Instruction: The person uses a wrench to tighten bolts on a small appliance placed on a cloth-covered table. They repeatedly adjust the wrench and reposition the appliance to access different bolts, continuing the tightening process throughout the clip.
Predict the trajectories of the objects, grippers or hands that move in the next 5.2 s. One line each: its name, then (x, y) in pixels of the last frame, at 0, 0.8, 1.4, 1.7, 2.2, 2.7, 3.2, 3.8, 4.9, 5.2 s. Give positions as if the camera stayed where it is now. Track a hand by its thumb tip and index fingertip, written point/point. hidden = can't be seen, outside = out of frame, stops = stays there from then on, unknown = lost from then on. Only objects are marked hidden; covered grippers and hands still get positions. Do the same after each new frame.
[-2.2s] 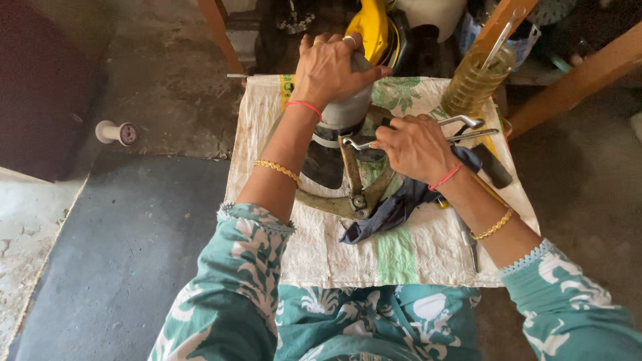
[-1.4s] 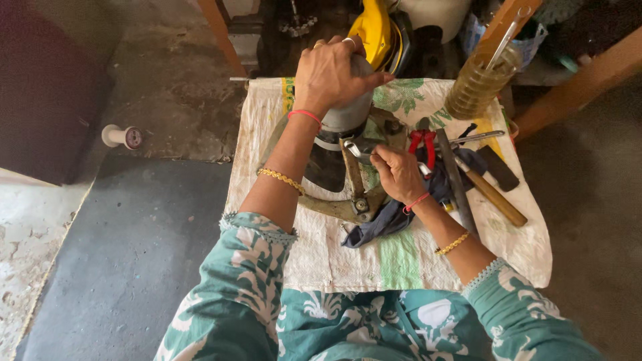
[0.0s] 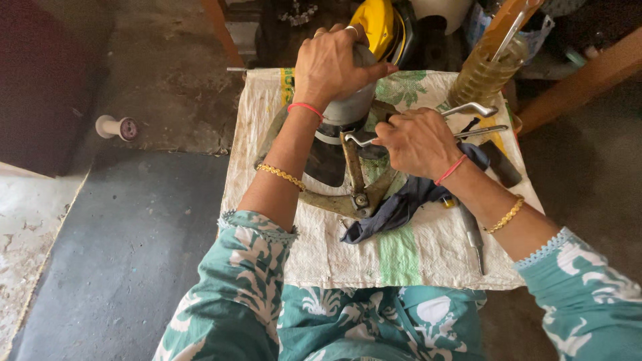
silver offset ring wrench: (419, 123) (397, 169) (412, 136) (409, 142) (382, 161) (405, 151) (415, 137) (392, 165) (383, 160) (387, 161)
right hand: (377, 141)/(394, 140) (374, 167)/(382, 166) (377, 143)/(390, 141) (373, 144)/(381, 144) (366, 152)/(367, 153) (372, 146)/(382, 149) (371, 144)/(382, 142) (364, 158)/(375, 166) (361, 152)/(368, 156) (363, 156)/(369, 159)

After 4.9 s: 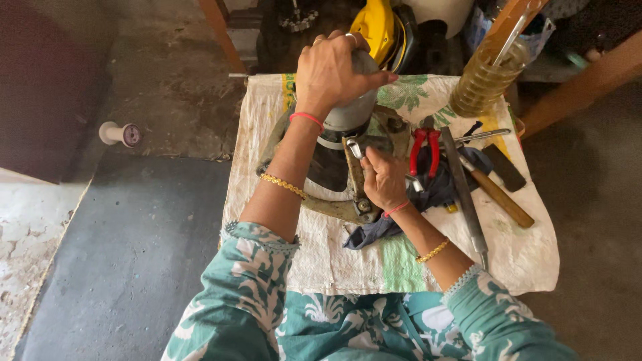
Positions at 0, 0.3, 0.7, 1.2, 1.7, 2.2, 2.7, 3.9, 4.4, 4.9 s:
silver offset ring wrench: (384, 166) (388, 167) (404, 159) (404, 155) (384, 166) (407, 155) (422, 124) (424, 131) (418, 139) (385, 166)
right hand: (363, 158)/(370, 162) (364, 162)/(371, 165) (367, 155)/(377, 157) (367, 154)/(377, 155) (362, 155)/(369, 160) (370, 151)/(380, 153) (382, 149)/(375, 142) (386, 151)/(376, 147) (375, 151)/(378, 150) (365, 155)/(371, 165)

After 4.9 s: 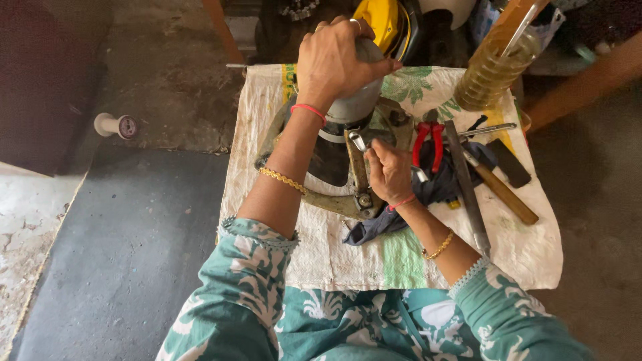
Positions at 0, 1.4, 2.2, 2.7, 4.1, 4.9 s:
silver offset ring wrench: (389, 159) (429, 131) (411, 149) (395, 161) (400, 153) (431, 176)
right hand: (369, 149)/(376, 158) (388, 148)/(379, 139) (370, 147)/(381, 150) (370, 147)/(379, 155) (368, 147)/(380, 153) (404, 158)/(411, 166)

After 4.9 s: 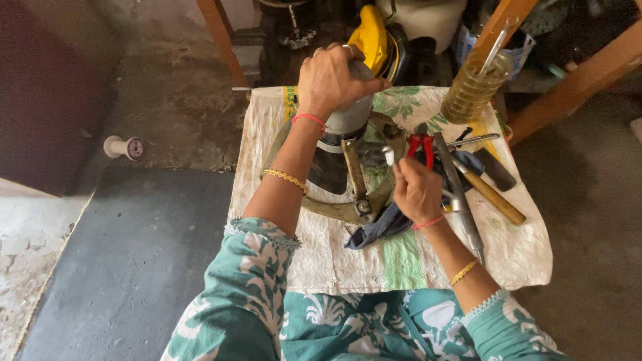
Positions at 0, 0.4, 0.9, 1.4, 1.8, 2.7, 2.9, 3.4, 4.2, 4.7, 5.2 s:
silver offset ring wrench: (421, 180) (450, 157) (461, 163) stops
exhaust fan with grey motor and metal frame: (337, 142) (342, 138) (338, 136) (339, 132) (341, 136) (340, 143) (341, 141) (342, 142) (344, 117) (343, 146) (338, 147)
left hand: (385, 86)/(354, 57) (378, 106)/(337, 41) (379, 109)/(299, 52) (373, 95)/(313, 35) (370, 113)/(324, 60) (398, 3)/outside (406, 66)/(377, 32) (286, 125)/(283, 127) (307, 50)/(296, 78) (319, 76)/(325, 70) (329, 95)/(330, 95)
right hand: (397, 167)/(404, 174) (413, 140)/(425, 135) (377, 97)/(370, 116) (382, 96)/(379, 120) (378, 102)/(374, 117) (381, 101)/(380, 124) (381, 99)/(379, 120) (385, 104)/(378, 120) (391, 104)/(383, 122) (375, 153)/(365, 159) (351, 168)/(344, 171)

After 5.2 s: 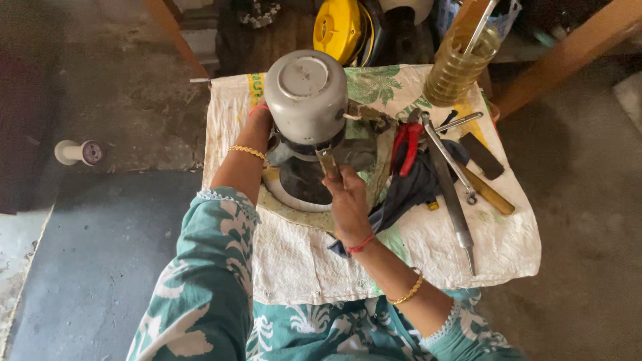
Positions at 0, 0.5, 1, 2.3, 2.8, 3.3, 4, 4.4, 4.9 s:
silver offset ring wrench: (449, 158) (446, 165) (447, 163) (398, 154) (392, 163) (366, 179) (395, 165) (400, 147) (396, 148)
left hand: (302, 88)/(303, 87) (261, 142)/(247, 140) (356, 194)/(317, 169) stops
right hand: (330, 172)/(323, 176) (424, 153)/(441, 140) (432, 141)/(439, 135) (354, 159)/(364, 156) (350, 162)/(363, 164) (348, 164)/(353, 167) (355, 162)/(358, 156) (359, 156)/(362, 157) (357, 156)/(362, 156)

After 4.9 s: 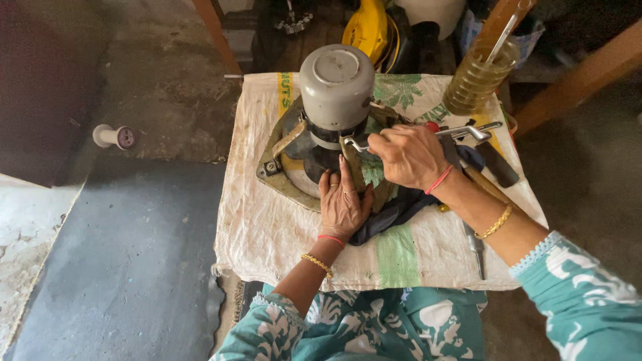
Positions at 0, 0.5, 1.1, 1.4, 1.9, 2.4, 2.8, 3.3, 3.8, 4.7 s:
silver offset ring wrench: (417, 137) (379, 166) (416, 146) (422, 133) (392, 157) (388, 183) (411, 145) (423, 127) (396, 156) (417, 140)
right hand: (378, 148)/(382, 148) (365, 157)/(369, 164) (372, 150)/(381, 150) (375, 145)/(380, 144) (367, 152)/(379, 157) (369, 169)/(377, 176) (372, 151)/(382, 149) (377, 143)/(383, 143) (366, 150)/(377, 154) (374, 147)/(385, 147)

